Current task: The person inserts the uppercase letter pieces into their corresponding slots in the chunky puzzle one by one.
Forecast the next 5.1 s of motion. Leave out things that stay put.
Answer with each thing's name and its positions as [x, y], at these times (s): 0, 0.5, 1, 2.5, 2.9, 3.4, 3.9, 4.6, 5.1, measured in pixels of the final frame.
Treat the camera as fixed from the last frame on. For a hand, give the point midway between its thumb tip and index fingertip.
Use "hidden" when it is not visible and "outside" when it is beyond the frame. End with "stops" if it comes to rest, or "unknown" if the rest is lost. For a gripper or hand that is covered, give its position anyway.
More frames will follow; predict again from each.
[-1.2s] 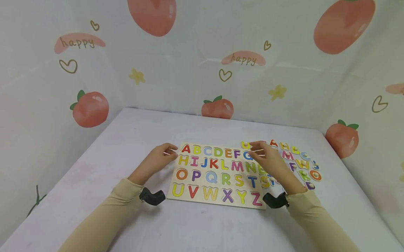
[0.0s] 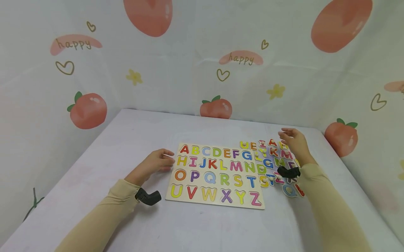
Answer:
red letter A piece: [273, 142] [273, 142] [273, 142] [272, 142] [272, 142] [269, 136] [252, 136] [216, 146] [199, 148]
right hand: [281, 130] [278, 132] [274, 135] [272, 143] [272, 142] [269, 137] [251, 136] [214, 146] [198, 148]

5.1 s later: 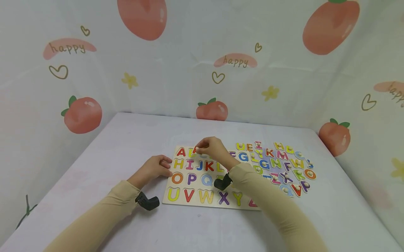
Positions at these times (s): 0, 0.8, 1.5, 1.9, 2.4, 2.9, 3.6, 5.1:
red letter A piece: [195, 150] [183, 150] stops
right hand: [194, 150] [182, 150] [178, 151] [177, 152] [178, 152] [178, 153] [178, 153] [266, 145]

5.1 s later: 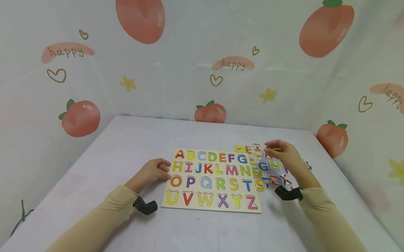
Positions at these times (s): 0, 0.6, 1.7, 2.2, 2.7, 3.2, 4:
yellow letter B piece: [288, 151] [288, 151] [288, 151] [288, 151] [287, 151] [285, 145] [233, 139]
right hand: [264, 147] [289, 151] [290, 148] [290, 150] [289, 152] [285, 145] [233, 140]

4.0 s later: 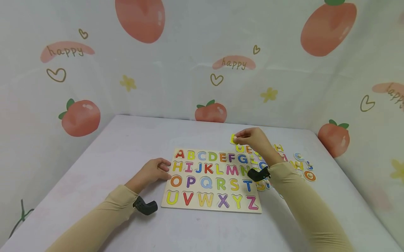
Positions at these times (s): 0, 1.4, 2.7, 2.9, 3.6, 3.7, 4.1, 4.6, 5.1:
yellow letter B piece: [234, 139] [190, 154] stops
right hand: [233, 140] [188, 154] [204, 142] [215, 142] [270, 143] [276, 143] [296, 147] [302, 154] [299, 157]

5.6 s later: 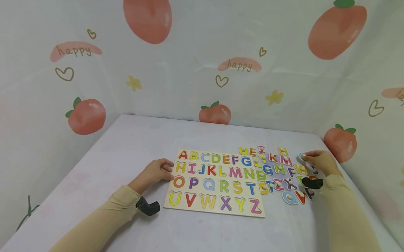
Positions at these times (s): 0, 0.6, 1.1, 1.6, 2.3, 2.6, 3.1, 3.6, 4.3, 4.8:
light blue letter C piece: [303, 156] [268, 145] [230, 151] [207, 156] stops
right hand: [302, 157] [266, 146] [229, 153] [208, 156] [203, 157] [202, 158] [203, 156] [227, 150] [268, 155] [261, 172]

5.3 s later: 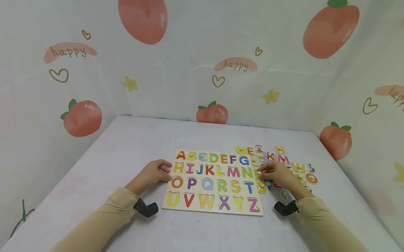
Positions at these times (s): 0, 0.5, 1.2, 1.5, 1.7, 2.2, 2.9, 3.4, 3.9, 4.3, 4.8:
green letter D piece: [259, 174] [258, 169] [227, 151] [216, 154] [213, 156] stops
right hand: [257, 176] [258, 170] [226, 153] [216, 155] [212, 156] [211, 158] [215, 154] [239, 150] [254, 146] [252, 146] [249, 150]

